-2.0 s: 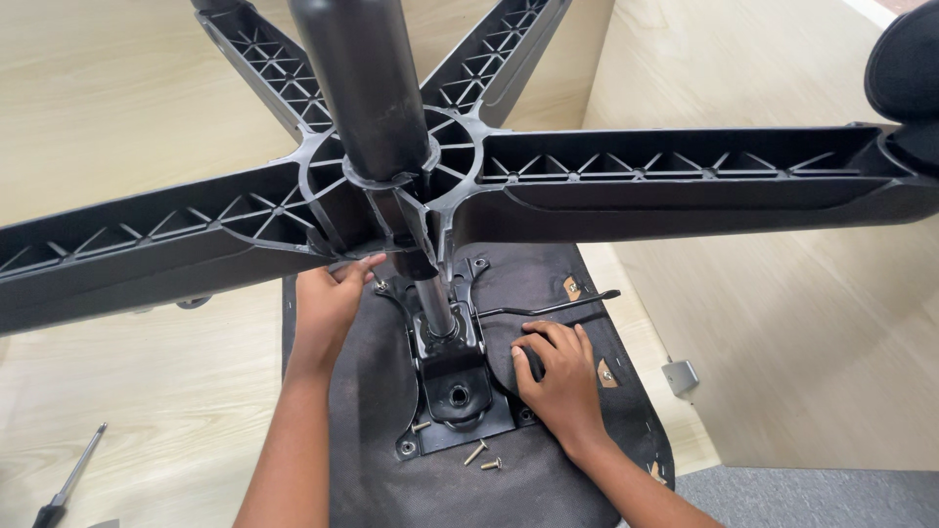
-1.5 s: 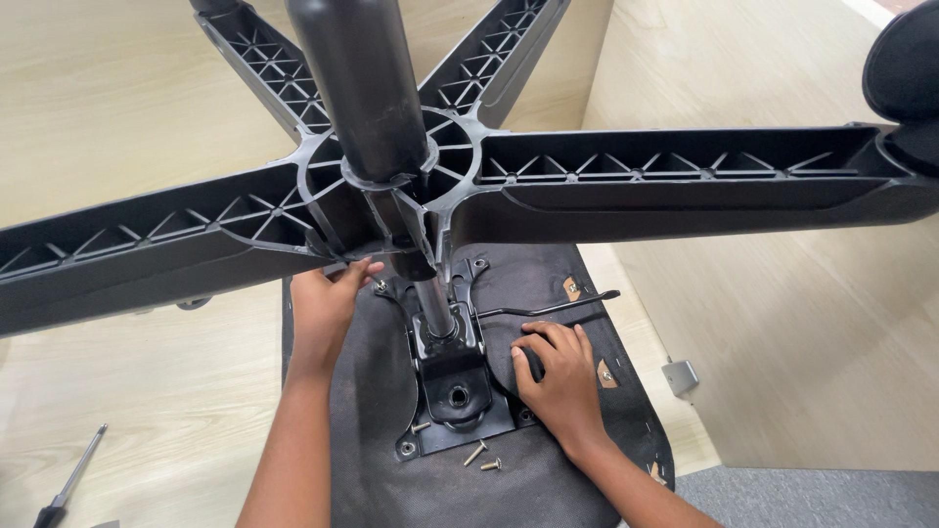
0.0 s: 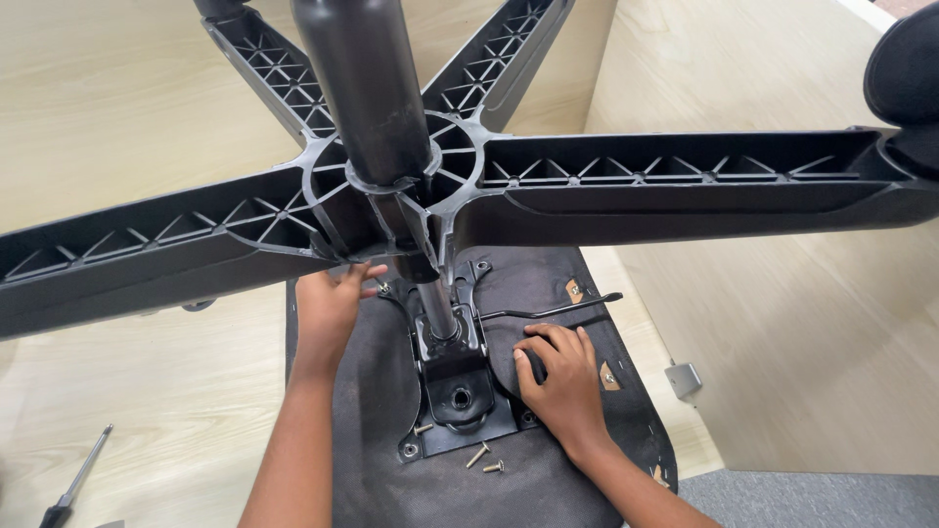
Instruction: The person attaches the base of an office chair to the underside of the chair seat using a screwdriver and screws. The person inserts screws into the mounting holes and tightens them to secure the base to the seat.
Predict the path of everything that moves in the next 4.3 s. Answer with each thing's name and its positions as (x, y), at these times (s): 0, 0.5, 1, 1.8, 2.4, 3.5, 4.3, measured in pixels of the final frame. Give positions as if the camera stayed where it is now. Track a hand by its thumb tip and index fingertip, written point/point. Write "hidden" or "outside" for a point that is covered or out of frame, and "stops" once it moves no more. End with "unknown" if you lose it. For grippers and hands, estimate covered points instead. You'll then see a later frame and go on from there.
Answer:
left hand: (362, 259)/(362, 248) (347, 263)/(354, 257) (351, 264)/(347, 258) (352, 264)/(355, 259) (356, 263)/(360, 259) (346, 263)/(347, 264) (351, 268)/(350, 273)

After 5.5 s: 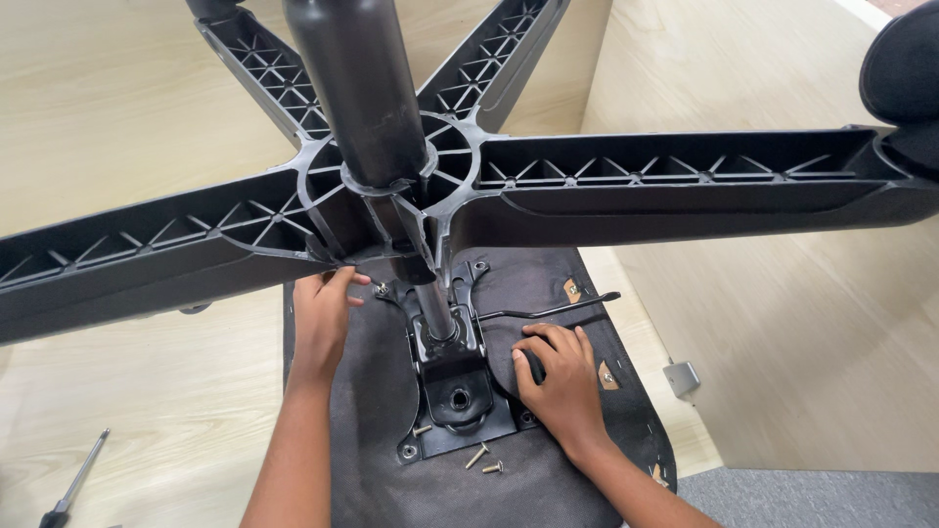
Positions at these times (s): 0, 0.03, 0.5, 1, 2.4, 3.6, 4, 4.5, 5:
dark-shafted screwdriver: (335, 273) (334, 273) (329, 278) (337, 271) (340, 270) (348, 269) (338, 271) (331, 271) (357, 271)

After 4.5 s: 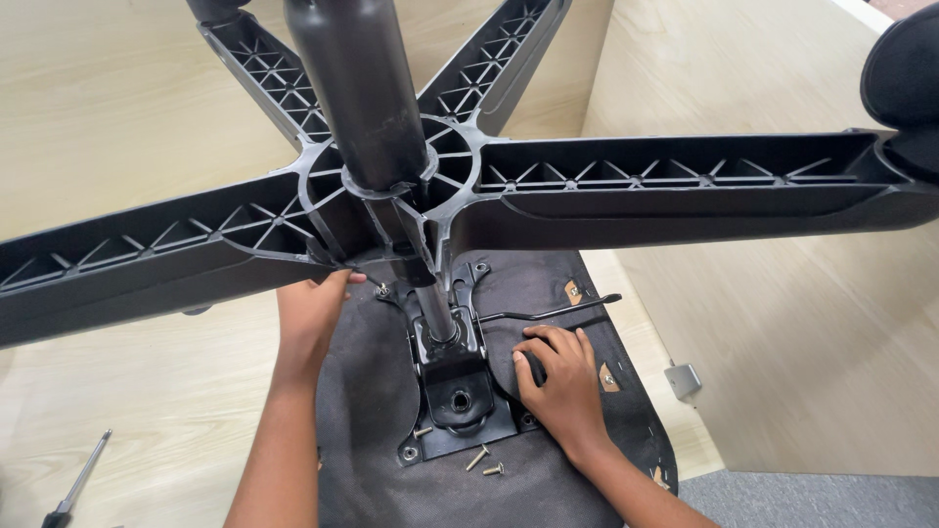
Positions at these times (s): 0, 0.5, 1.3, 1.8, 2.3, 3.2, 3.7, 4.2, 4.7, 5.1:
dark-shafted screwdriver: (332, 274) (358, 274) (358, 272) (360, 274) (366, 278) stops

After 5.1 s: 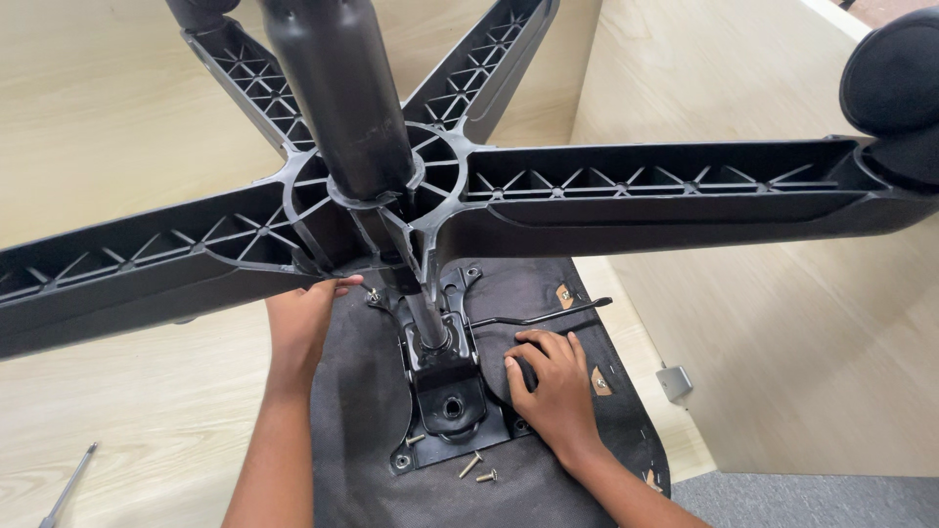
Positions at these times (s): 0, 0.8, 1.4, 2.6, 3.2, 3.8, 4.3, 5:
left hand: (334, 271)/(339, 262) (328, 270)/(329, 252) (329, 264)/(329, 252) (326, 270)/(328, 254) (301, 260)/(331, 261) (334, 260)/(336, 251) (310, 255)/(333, 251) (345, 265)/(350, 258)

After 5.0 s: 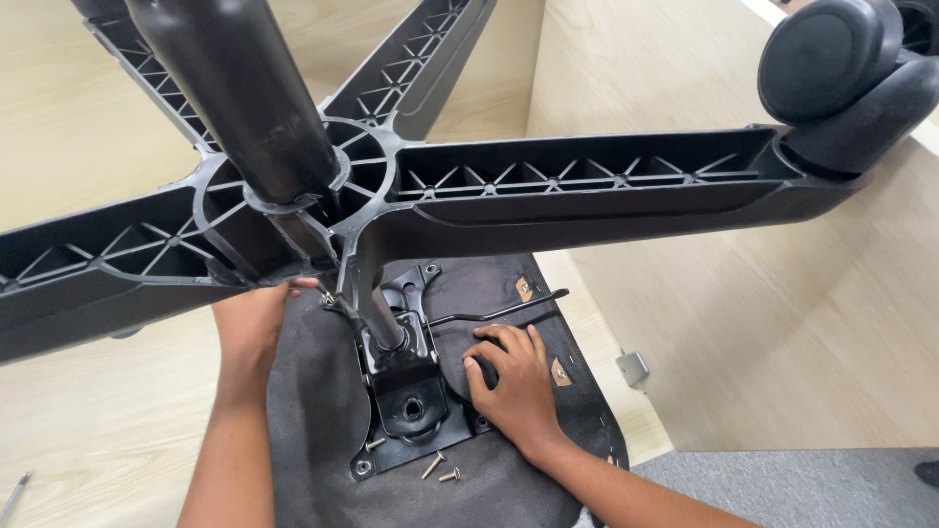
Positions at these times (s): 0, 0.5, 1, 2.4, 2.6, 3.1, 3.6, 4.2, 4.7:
left hand: (288, 270)/(294, 263) (267, 267)/(287, 260) (289, 274)/(298, 266) (291, 262)/(303, 258) (295, 260)/(306, 253) (296, 268)/(310, 262) (296, 268)/(307, 259) (288, 271)/(299, 261) (271, 264)/(294, 260)

